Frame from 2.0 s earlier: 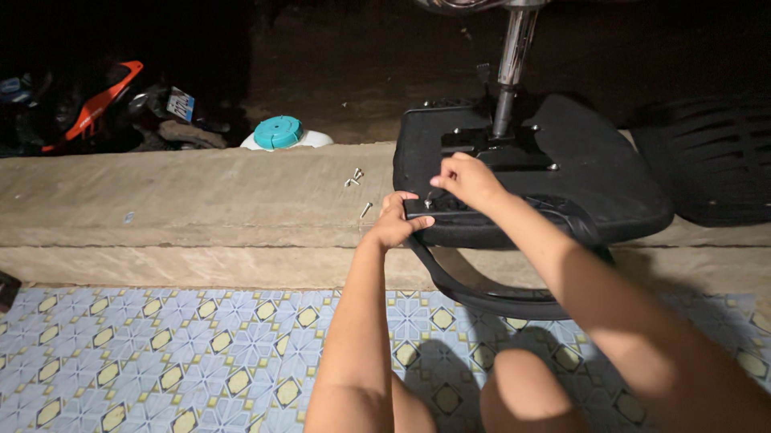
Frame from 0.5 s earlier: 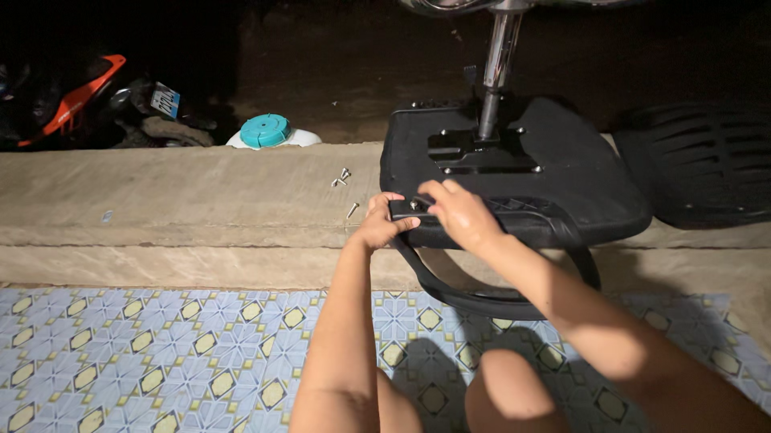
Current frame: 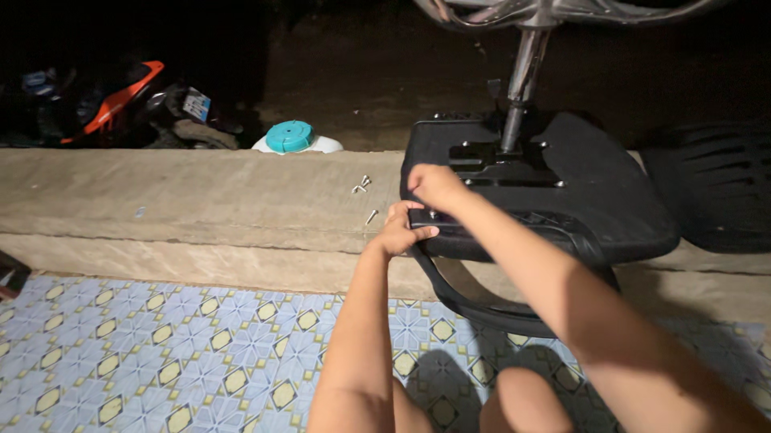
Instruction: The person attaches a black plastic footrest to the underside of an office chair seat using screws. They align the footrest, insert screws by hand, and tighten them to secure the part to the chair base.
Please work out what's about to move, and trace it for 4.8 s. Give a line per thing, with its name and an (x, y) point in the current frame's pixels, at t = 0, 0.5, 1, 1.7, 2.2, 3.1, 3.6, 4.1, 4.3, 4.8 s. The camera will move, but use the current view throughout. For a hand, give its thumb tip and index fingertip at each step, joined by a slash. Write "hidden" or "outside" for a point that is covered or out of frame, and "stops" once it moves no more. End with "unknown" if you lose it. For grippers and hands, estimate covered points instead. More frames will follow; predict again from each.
right hand: (413, 191)/(412, 185) (451, 207)/(448, 199) (404, 211)/(408, 209) (441, 215)/(440, 210) (407, 196)/(403, 192) (405, 219)/(406, 216) (434, 197)/(449, 196) (414, 232)/(419, 222) (406, 212)/(414, 208) (437, 196)/(446, 194)

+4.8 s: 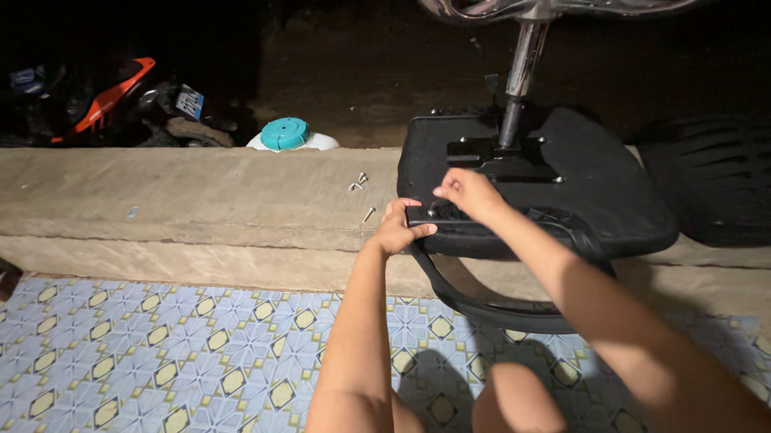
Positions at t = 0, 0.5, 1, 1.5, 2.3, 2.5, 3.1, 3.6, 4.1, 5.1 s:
right hand: (438, 193)/(447, 191) (426, 234)/(423, 224) (423, 190)/(428, 189) (448, 219)/(451, 217) (421, 191)/(420, 189) (428, 189)/(438, 189) (442, 229)/(453, 222) (434, 228)/(428, 208) (417, 224)/(423, 205) (442, 217)/(421, 197)

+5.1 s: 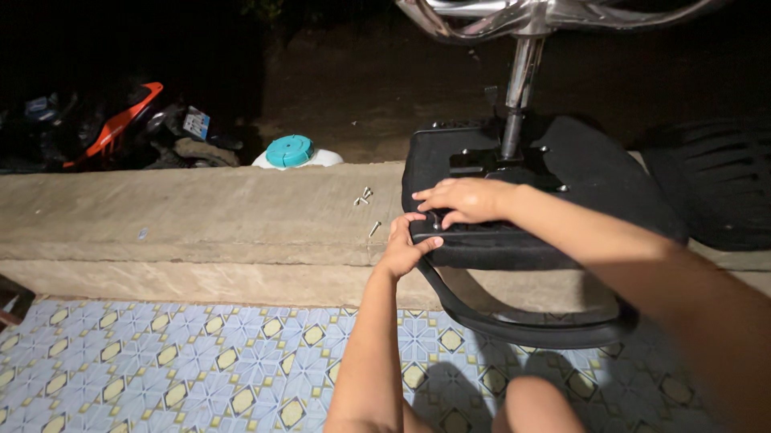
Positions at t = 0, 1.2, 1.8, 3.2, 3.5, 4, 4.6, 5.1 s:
small hex key: (435, 215) hidden hidden (437, 216) hidden hidden hidden (550, 172)
left hand: (439, 243)/(421, 216) (440, 242)/(421, 216) (438, 240)/(419, 213) (438, 241)/(419, 214) (439, 242)/(419, 216) (441, 243)/(420, 216) (440, 241)/(421, 214) (400, 212)/(396, 206)
right hand: (446, 228)/(425, 208) (436, 223)/(446, 204) (433, 222)/(444, 208) (435, 218)/(448, 209) (434, 219)/(447, 212) (432, 219)/(448, 219) (439, 217)/(447, 217) (558, 173)/(557, 183)

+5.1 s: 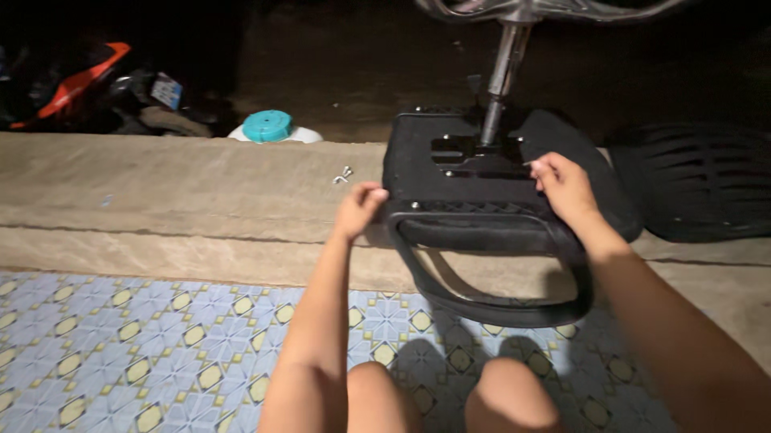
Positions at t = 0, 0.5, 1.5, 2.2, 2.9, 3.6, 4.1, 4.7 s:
small hex key: (529, 164) (564, 168) (555, 174) (554, 174) (556, 210) (562, 212) hidden hidden
left hand: (383, 196)/(379, 189) (348, 194)/(351, 192) (549, 204)/(549, 197) (547, 203)/(541, 200) (548, 207)/(544, 198) (549, 206)/(543, 200) (551, 206)/(548, 202) (556, 203)/(549, 203)
right hand: (537, 165)/(535, 175) (572, 170)/(563, 179) (561, 174)/(553, 185) (562, 173)/(553, 184) (546, 235)/(560, 215) (544, 243)/(570, 220) (549, 243)/(567, 224) (549, 245)/(568, 227)

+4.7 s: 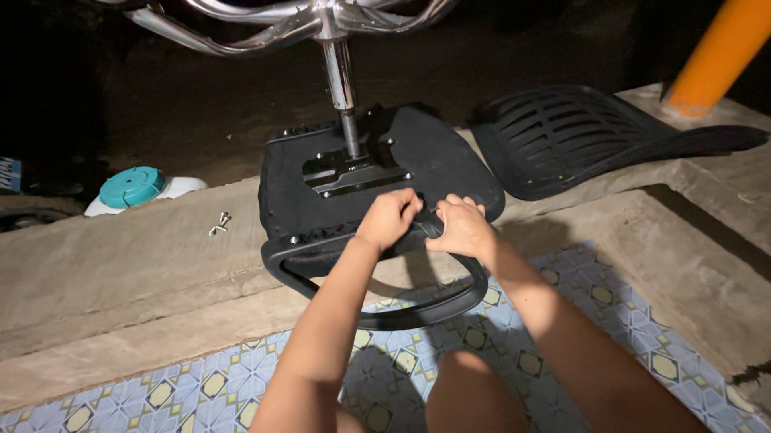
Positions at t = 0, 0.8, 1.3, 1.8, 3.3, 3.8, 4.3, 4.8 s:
small hex key: hidden hidden hidden (433, 193) (418, 203) stops
left hand: (419, 205)/(415, 205) (417, 245)/(416, 204) (420, 239)/(418, 206) (420, 235)/(416, 205) (421, 234)/(413, 207) (417, 207)/(411, 206) (415, 207)/(415, 205) (395, 197)/(391, 174)
right hand: (430, 244)/(442, 221) (431, 244)/(443, 210) (435, 242)/(443, 207) (444, 192)/(438, 195) (424, 201)/(427, 204) (420, 204)/(424, 201) (430, 231)/(417, 218) (404, 185)/(400, 180)

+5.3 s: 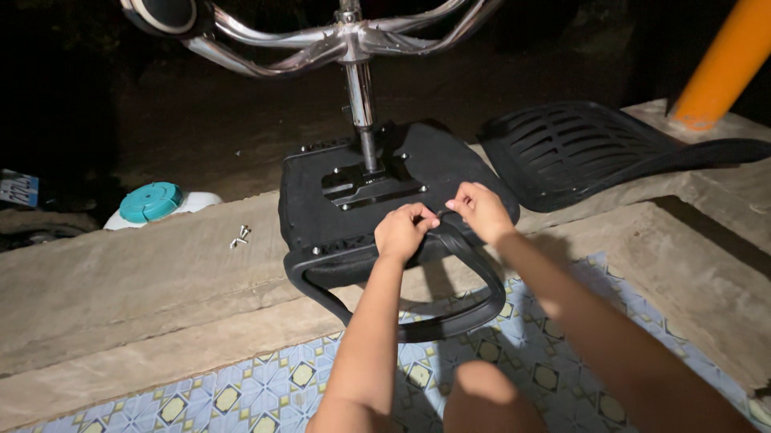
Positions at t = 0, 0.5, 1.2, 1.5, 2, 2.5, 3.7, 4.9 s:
left hand: (437, 222)/(431, 221) (415, 216)/(423, 194) (438, 228)/(433, 218) (410, 226)/(434, 216) (392, 212)/(394, 185) (396, 213)/(398, 188) stops
right hand: (450, 205)/(458, 203) (427, 236)/(424, 228) (446, 200)/(452, 199) (434, 241)/(431, 233) (417, 198)/(420, 197) (446, 224)/(447, 221) (453, 221)/(462, 225) (439, 203)/(451, 202)

